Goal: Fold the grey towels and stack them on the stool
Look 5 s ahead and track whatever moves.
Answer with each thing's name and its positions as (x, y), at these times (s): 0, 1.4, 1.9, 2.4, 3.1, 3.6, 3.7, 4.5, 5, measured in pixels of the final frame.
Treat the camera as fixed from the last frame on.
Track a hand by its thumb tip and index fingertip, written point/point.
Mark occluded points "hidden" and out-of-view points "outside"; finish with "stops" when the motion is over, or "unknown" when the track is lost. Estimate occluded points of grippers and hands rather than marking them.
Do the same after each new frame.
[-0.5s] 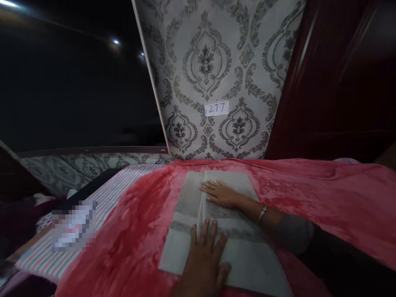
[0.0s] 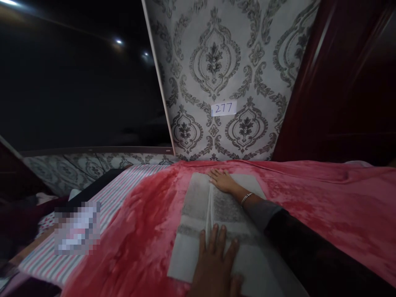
grey towel with pale stripes: (223, 221) (223, 221) (223, 221) (226, 223) (243, 205) (258, 209) (253, 225) (235, 221) (232, 227)
left hand: (236, 283)/(239, 242) (243, 281)/(243, 246) (253, 294)/(249, 257) (229, 267)/(242, 245) (280, 211)/(260, 213) (201, 126)/(193, 130) (203, 158)/(195, 164) (193, 186)/(190, 187) (261, 215)/(259, 198)
right hand: (209, 180)/(207, 173) (273, 280)/(256, 247) (287, 278)/(276, 241) (298, 269)/(282, 235) (263, 239)/(262, 225) outside/(379, 189) (347, 206)/(333, 193) (294, 224)/(289, 209) (311, 228)/(294, 220)

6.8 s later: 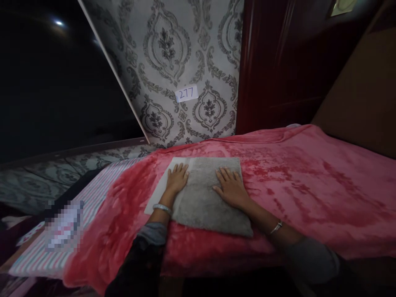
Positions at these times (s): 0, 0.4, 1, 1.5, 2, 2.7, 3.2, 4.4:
left hand: (188, 173)/(187, 165) (186, 174)/(188, 167) (187, 174)/(187, 166) (186, 187)/(186, 175) (187, 188)/(186, 176) (185, 187)/(184, 176) (187, 172)/(186, 165) (188, 173)/(183, 166)
right hand: (213, 185)/(216, 172) (188, 178)/(186, 168) (222, 184)/(225, 170) (184, 209)/(187, 189) (224, 233)/(221, 209) (190, 174)/(192, 165) (192, 173)/(196, 164) (193, 183)/(194, 172)

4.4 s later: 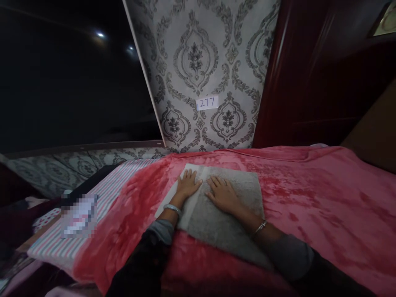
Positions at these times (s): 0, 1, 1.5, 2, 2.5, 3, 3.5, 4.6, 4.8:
left hand: (202, 180)/(196, 172) (188, 222)/(188, 204) (184, 227)/(186, 211) (178, 223)/(181, 221) (185, 224)/(189, 211) (219, 239)/(217, 212) (216, 251)/(217, 226) (220, 193)/(219, 181) (221, 194)/(218, 181)
right hand: (206, 191)/(208, 180) (185, 194)/(183, 183) (186, 176)/(187, 169) (188, 171)/(189, 166) (207, 187)/(206, 177) (210, 185)/(209, 175) (211, 197)/(208, 181) (239, 264)/(223, 232) (232, 235)/(219, 214)

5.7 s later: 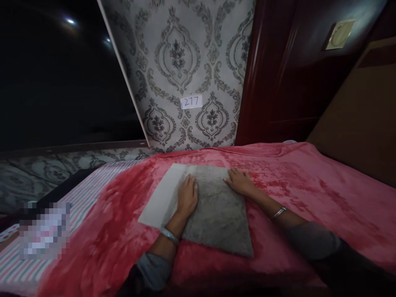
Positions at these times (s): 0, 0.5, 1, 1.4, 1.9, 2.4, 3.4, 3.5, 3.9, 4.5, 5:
left hand: (196, 187)/(195, 177) (193, 191)/(193, 180) (193, 190)/(193, 180) (195, 188)/(193, 178) (202, 191)/(200, 180) (206, 214)/(203, 196) (180, 223)/(184, 210) (174, 216)/(174, 202) (168, 220)/(161, 204) (183, 188)/(180, 179) (185, 179)/(183, 172)
right hand: (222, 179)/(224, 171) (193, 180)/(192, 171) (213, 172)/(213, 166) (225, 175)/(226, 164) (215, 194)/(217, 180) (217, 214)/(218, 194) (215, 229)/(207, 212) (193, 224)/(189, 203) (178, 238)/(171, 219) (201, 198)/(197, 184) (202, 200)/(198, 187)

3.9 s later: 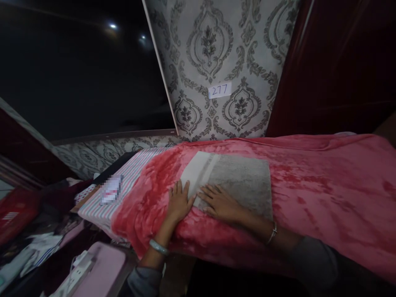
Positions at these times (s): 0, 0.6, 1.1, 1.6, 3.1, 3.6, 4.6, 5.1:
left hand: (194, 195)/(187, 183) (207, 171)/(204, 163) (209, 163)/(207, 158) (207, 155)/(205, 153) (220, 163)/(219, 157) (219, 163)/(219, 158) (228, 213)/(226, 194) (205, 199)/(199, 182)
right hand: (202, 210)/(196, 194) (224, 181)/(221, 168) (225, 183)/(221, 172) unknown

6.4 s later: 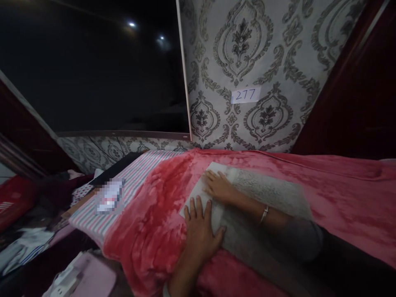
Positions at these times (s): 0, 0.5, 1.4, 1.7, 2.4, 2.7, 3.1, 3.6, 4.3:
left hand: (221, 227)/(209, 201) (220, 227)/(209, 203) (217, 221)/(207, 201) (217, 220)/(207, 200) (216, 217)/(207, 198) unknown
right hand: (204, 186)/(202, 175) (206, 170)/(209, 164) (235, 179)/(235, 171) (268, 187)/(270, 178) (240, 231)/(240, 204) (275, 254)/(274, 224) (315, 251)/(311, 221) (311, 225)/(308, 203) (300, 236)/(290, 212)

